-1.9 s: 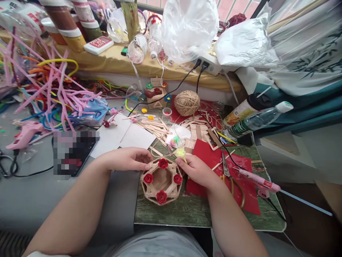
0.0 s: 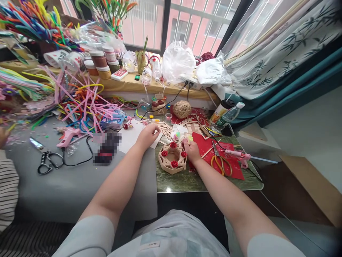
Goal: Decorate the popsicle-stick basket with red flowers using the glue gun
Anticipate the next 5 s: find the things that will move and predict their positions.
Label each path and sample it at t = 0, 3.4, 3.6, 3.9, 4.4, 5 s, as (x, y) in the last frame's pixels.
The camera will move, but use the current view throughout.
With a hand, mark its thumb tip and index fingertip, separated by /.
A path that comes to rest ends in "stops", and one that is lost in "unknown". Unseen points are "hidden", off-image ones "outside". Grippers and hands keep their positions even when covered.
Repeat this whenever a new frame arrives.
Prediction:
yellow pipe-cleaner flower: (190, 138) (194, 134) stops
right hand: (184, 139)/(182, 146) (195, 137)/(191, 140) unknown

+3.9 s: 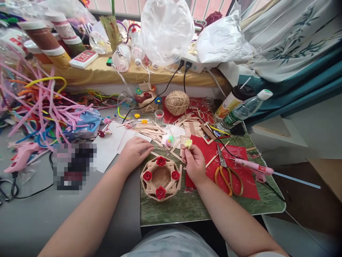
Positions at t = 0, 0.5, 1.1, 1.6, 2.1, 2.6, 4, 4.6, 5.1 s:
yellow pipe-cleaner flower: (188, 143) (186, 142) (188, 143) (183, 151) (177, 166) (177, 168) (193, 149) (177, 150) (176, 150)
left hand: (153, 149)/(155, 148) (134, 134)/(135, 133) (130, 134)/(131, 133) (154, 160)/(159, 154) (150, 180)/(163, 155) (151, 180)/(164, 156) (150, 158)/(150, 159) (148, 167)/(154, 164) (148, 160)/(148, 161)
right hand: (187, 149)/(183, 150) (186, 149)/(182, 150) (186, 149)/(185, 149) (177, 162)/(179, 155) (169, 179)/(173, 174) (170, 179)/(171, 175) (179, 156)/(178, 155) (170, 163)/(171, 161) (170, 162)/(171, 160)

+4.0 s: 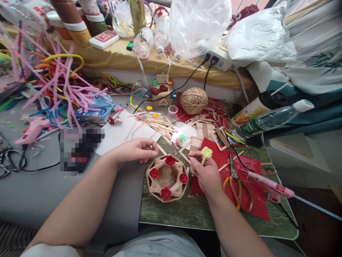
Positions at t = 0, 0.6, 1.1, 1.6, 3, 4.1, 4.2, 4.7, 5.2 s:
popsicle-stick basket with red flowers: (168, 178) (167, 178) (167, 178) (167, 178) (171, 174) (180, 148) (180, 149) (177, 151) (167, 137)
yellow pipe-cleaner flower: (207, 153) (188, 150) (188, 151) (186, 151) (185, 151) (203, 144) (203, 144) (200, 145) (199, 144)
left hand: (159, 155)/(158, 155) (156, 163)/(162, 161) (157, 156)/(156, 157) (156, 161)/(158, 162) (154, 152)/(155, 159) (159, 139)/(170, 138) (161, 142)/(171, 139) (159, 146)/(170, 143) (150, 128)/(169, 135)
right hand: (190, 157)/(189, 156) (179, 163)/(180, 161) (179, 162)/(180, 160) (179, 162)/(179, 160) (183, 160)/(177, 155) (197, 154)/(193, 154) (197, 153)/(193, 154) (196, 155)/(192, 156) (194, 154)/(188, 147)

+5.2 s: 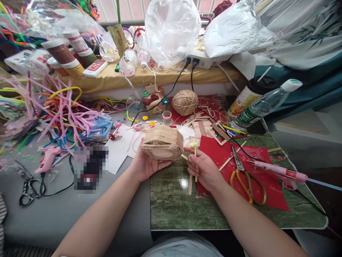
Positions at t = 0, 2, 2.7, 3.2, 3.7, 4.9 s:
popsicle-stick basket with red flowers: (163, 143) (182, 158) (178, 160) stops
left hand: (145, 138)/(166, 141) (166, 175)/(167, 139) (166, 167)/(165, 138) (165, 170)/(165, 138) (163, 167)/(166, 138) (163, 168)/(167, 140)
right hand: (190, 155)/(185, 149) (199, 155)/(188, 150) (196, 163)/(189, 152) (197, 162)/(190, 147) (195, 161)/(189, 148) (194, 157)/(188, 149)

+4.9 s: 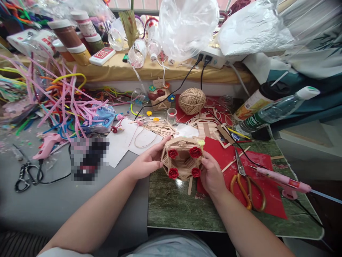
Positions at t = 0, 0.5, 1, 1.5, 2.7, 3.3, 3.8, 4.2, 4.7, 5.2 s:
popsicle-stick basket with red flowers: (183, 158) (180, 158) (178, 160) (178, 161) hidden (174, 158) (178, 166) (177, 170) stops
yellow pipe-cleaner flower: (201, 142) (198, 144) (198, 146) (198, 147) (195, 148) (196, 150) (207, 142) (208, 140) (206, 139) (212, 145)
left hand: (167, 165)/(173, 137) (169, 162)/(171, 135) (168, 162)/(176, 143) (168, 165)/(180, 145) unknown
right hand: (199, 157)/(193, 148) (198, 155)/(192, 153) (198, 160)/(190, 157) (199, 159)/(189, 156) (198, 157)/(188, 154) (193, 159)/(191, 159) (207, 150)/(203, 146) (208, 152)/(204, 143) (201, 152)/(201, 141) (206, 150)/(204, 144)

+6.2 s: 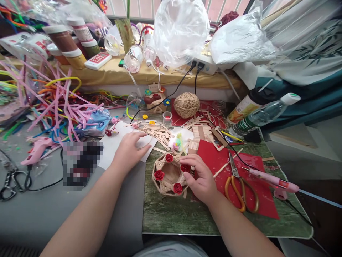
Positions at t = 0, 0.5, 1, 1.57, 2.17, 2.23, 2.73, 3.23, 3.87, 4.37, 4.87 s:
ball of jute twine: (186, 105) (186, 105) (186, 105) (186, 105) (195, 102) (195, 97) (109, 93) (123, 110) (120, 115) stops
left hand: (150, 145)/(147, 136) (153, 146)/(152, 139) (147, 142)/(149, 141) (187, 122)/(187, 107) (193, 115)/(199, 88) (193, 113)/(198, 82) (114, 111)/(91, 71) (123, 121)/(121, 97) (180, 129)/(174, 131) (190, 124)/(182, 129) unknown
right hand: (184, 172)/(181, 162) (178, 182)/(176, 162) (231, 213)/(224, 202) (239, 218)/(233, 214) (244, 221)/(240, 219) (243, 221)/(240, 218) (241, 222)/(237, 219) (238, 219)/(234, 217) (237, 219)/(233, 215) (242, 221)/(238, 218) (242, 221)/(237, 218)

